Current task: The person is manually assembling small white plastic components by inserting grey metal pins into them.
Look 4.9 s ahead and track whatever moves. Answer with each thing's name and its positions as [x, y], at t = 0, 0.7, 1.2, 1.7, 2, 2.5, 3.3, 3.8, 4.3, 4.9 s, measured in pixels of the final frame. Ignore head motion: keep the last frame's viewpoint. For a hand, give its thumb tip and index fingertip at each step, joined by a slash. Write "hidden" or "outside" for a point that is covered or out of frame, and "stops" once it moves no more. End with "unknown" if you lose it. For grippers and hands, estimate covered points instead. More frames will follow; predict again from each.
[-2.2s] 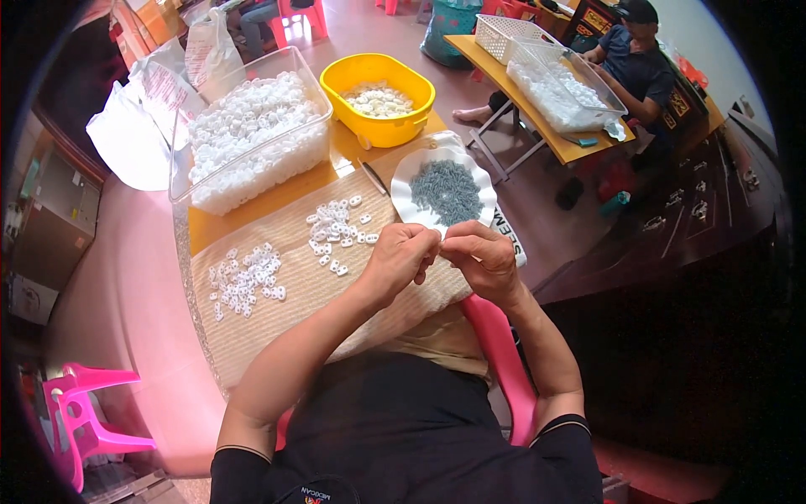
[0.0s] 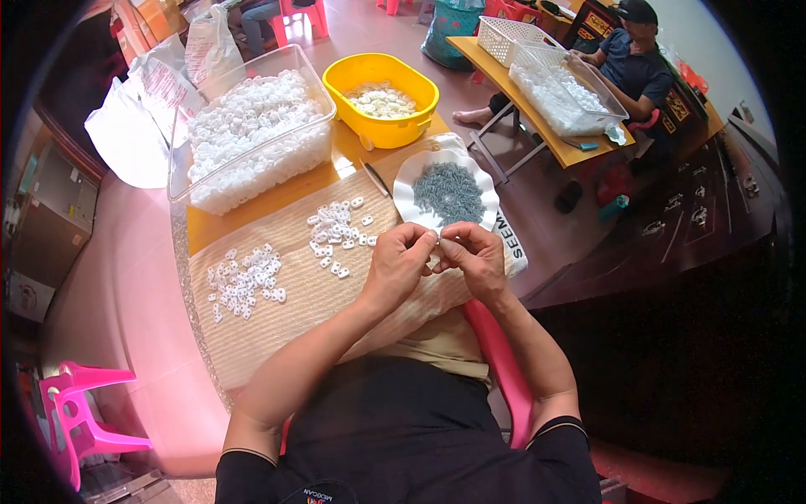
white plastic shell half: [437, 239] [437, 236] hidden hidden hidden hidden hidden [433, 254] [422, 264] [408, 277]
left hand: [434, 233]/[438, 244] [431, 233]/[436, 241] [431, 236]/[432, 240] [433, 243]/[431, 246] [433, 243]/[431, 247] [429, 242]/[427, 247] [429, 243]/[425, 246] [428, 242]/[434, 257] [419, 247]/[422, 257] [404, 277]/[411, 283]
right hand: [446, 242]/[441, 236] [442, 239]/[438, 234] [440, 241]/[441, 233] [440, 251]/[441, 231] [441, 252]/[443, 229] [442, 242]/[435, 250] [440, 241]/[435, 244] [441, 245]/[438, 245] [441, 225]/[443, 225] [414, 274]/[405, 268]

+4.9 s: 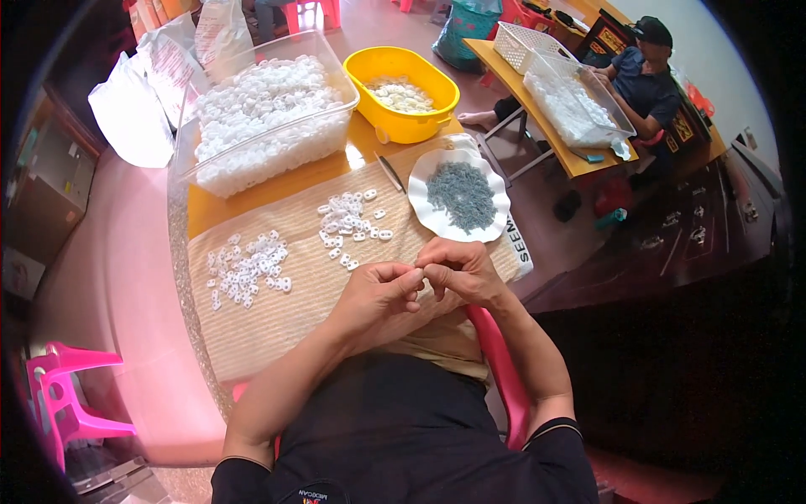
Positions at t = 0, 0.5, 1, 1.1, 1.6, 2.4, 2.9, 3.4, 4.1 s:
white plastic shell half: [421, 273] [412, 288] [410, 284] [407, 279] [395, 273] [397, 275] stops
left hand: [418, 273]/[423, 280] [410, 281]/[418, 289] [404, 279]/[411, 282] [400, 276]/[409, 274] [390, 273]/[394, 267] [392, 276]/[396, 270] [393, 277]/[395, 270] [395, 280]/[398, 272] [398, 280]/[401, 275]
right hand: [427, 271]/[418, 265] [418, 282]/[413, 279] [416, 275]/[415, 274] [416, 270]/[413, 268] [412, 270]/[408, 270] [408, 275]/[405, 273] [407, 275]/[405, 275] [406, 275]/[404, 277] [407, 274]/[400, 280]

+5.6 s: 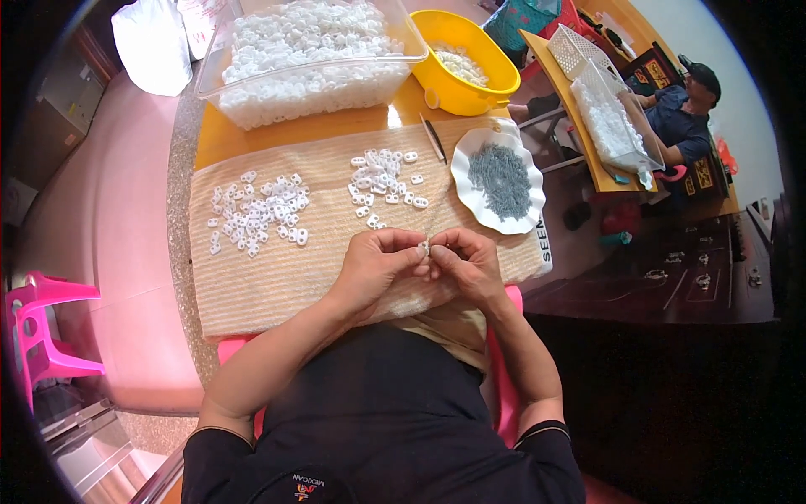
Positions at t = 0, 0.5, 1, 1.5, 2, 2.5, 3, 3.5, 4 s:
white plastic shell half: [423, 248] [404, 225] [398, 218] [398, 217] [397, 218] [399, 222] [402, 227] stops
white plastic two-hole cover: [419, 202] [421, 203] hidden hidden hidden [423, 218] [417, 220] [416, 222] [414, 228]
left hand: [422, 251]/[426, 242] [401, 227]/[404, 219] [396, 221]/[399, 213] [395, 221]/[396, 212] [394, 221]/[395, 213] [395, 224]/[397, 218] [399, 228]/[399, 223] [400, 230]/[400, 225] [403, 231]/[405, 227]
right hand: [435, 249]/[429, 244] [435, 209]/[433, 197] [423, 212]/[427, 209] [437, 223]/[420, 206] [434, 221]/[426, 203] [426, 230]/[418, 211] [423, 233]/[414, 215] [423, 235]/[413, 216] [422, 239]/[410, 221]

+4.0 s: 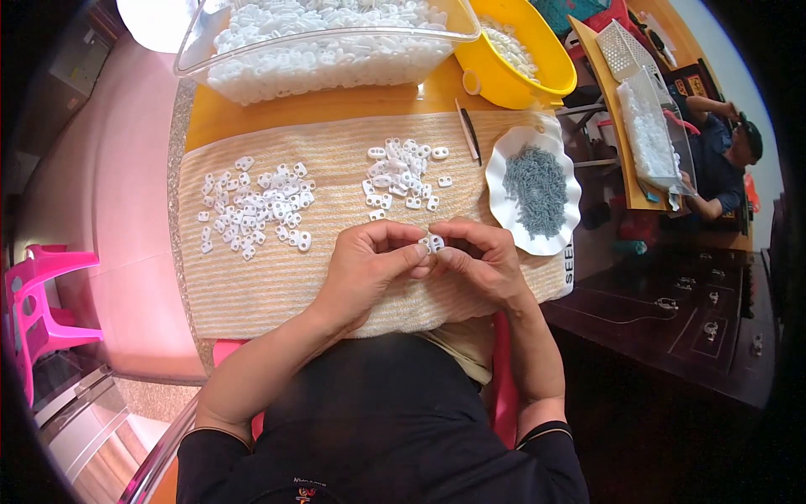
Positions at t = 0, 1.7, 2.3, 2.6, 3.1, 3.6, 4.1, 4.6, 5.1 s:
white plastic shell half: [424, 244] [438, 257] [443, 267] [443, 271] [448, 261] [561, 57] hidden hidden hidden
white plastic two-hole cover: [436, 243] [442, 257] [446, 269] [444, 274] [450, 263] [563, 56] hidden hidden hidden
white plastic shell half: [432, 203] [432, 203] [432, 203] [432, 203] [432, 203] [432, 203] [432, 203] [432, 203] [425, 244]
left hand: [423, 247]/[425, 239] [431, 259]/[431, 250] [436, 268]/[430, 263] [439, 275]/[431, 273] [441, 266]/[433, 268] [437, 257]/[433, 258] [432, 249]/[427, 254] [430, 245]/[424, 250] [417, 230]/[428, 230]
right hand: [442, 253]/[431, 230] [443, 266]/[435, 243] [451, 280]/[438, 252] [446, 284]/[437, 259] [450, 267]/[444, 253] [572, 62]/[570, 53] [448, 186]/[443, 169] [455, 184]/[453, 180] [432, 232]/[429, 220]

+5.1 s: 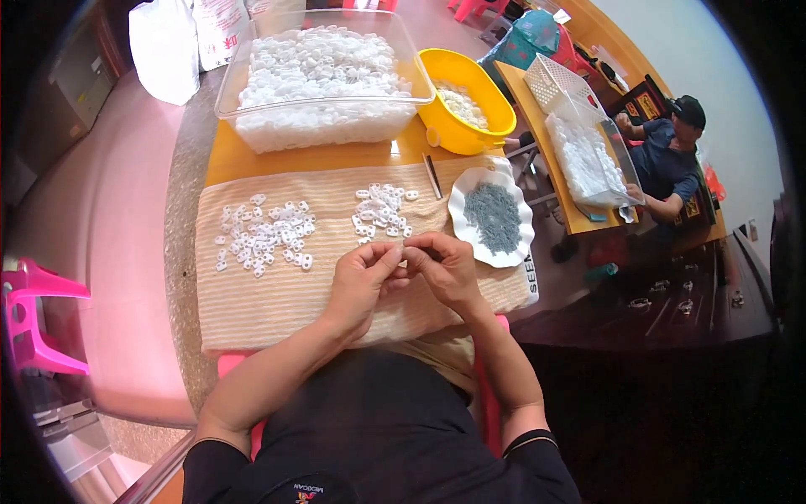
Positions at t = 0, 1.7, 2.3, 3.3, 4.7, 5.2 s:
white plastic shell half: [403, 262] [407, 265] [408, 267] [423, 281] [427, 292] [423, 293]
left hand: [396, 248]/[405, 249] [401, 258]/[404, 263] [403, 261]/[405, 265] [417, 280]/[421, 273] [426, 286]/[424, 291] [420, 282]/[417, 280]
right hand: [408, 252]/[405, 244] [475, 253]/[480, 243] [476, 259]/[479, 248] [491, 253]/[496, 247] [436, 279]/[428, 286] [434, 282]/[427, 282]

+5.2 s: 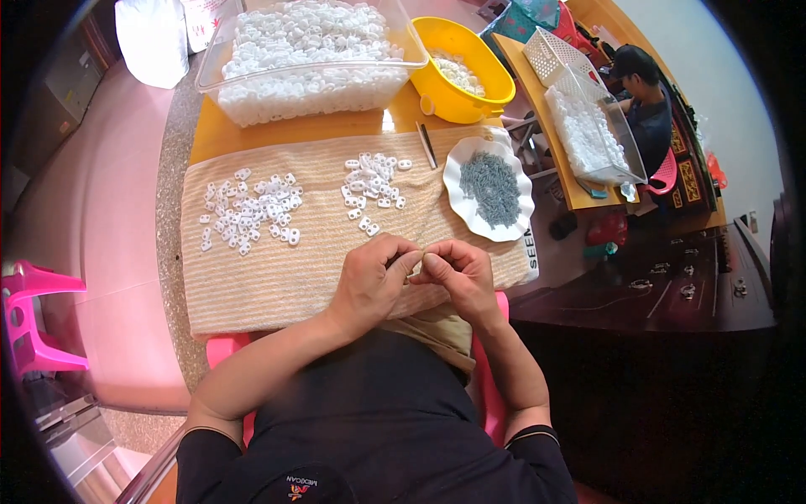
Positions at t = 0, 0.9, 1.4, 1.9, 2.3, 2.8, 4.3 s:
right hand: [429, 255]/[422, 256] [429, 260]/[427, 270] [430, 257]/[424, 265] [425, 261]/[423, 260] [428, 259]/[425, 259] [487, 221]/[488, 219] [432, 253]/[430, 252]

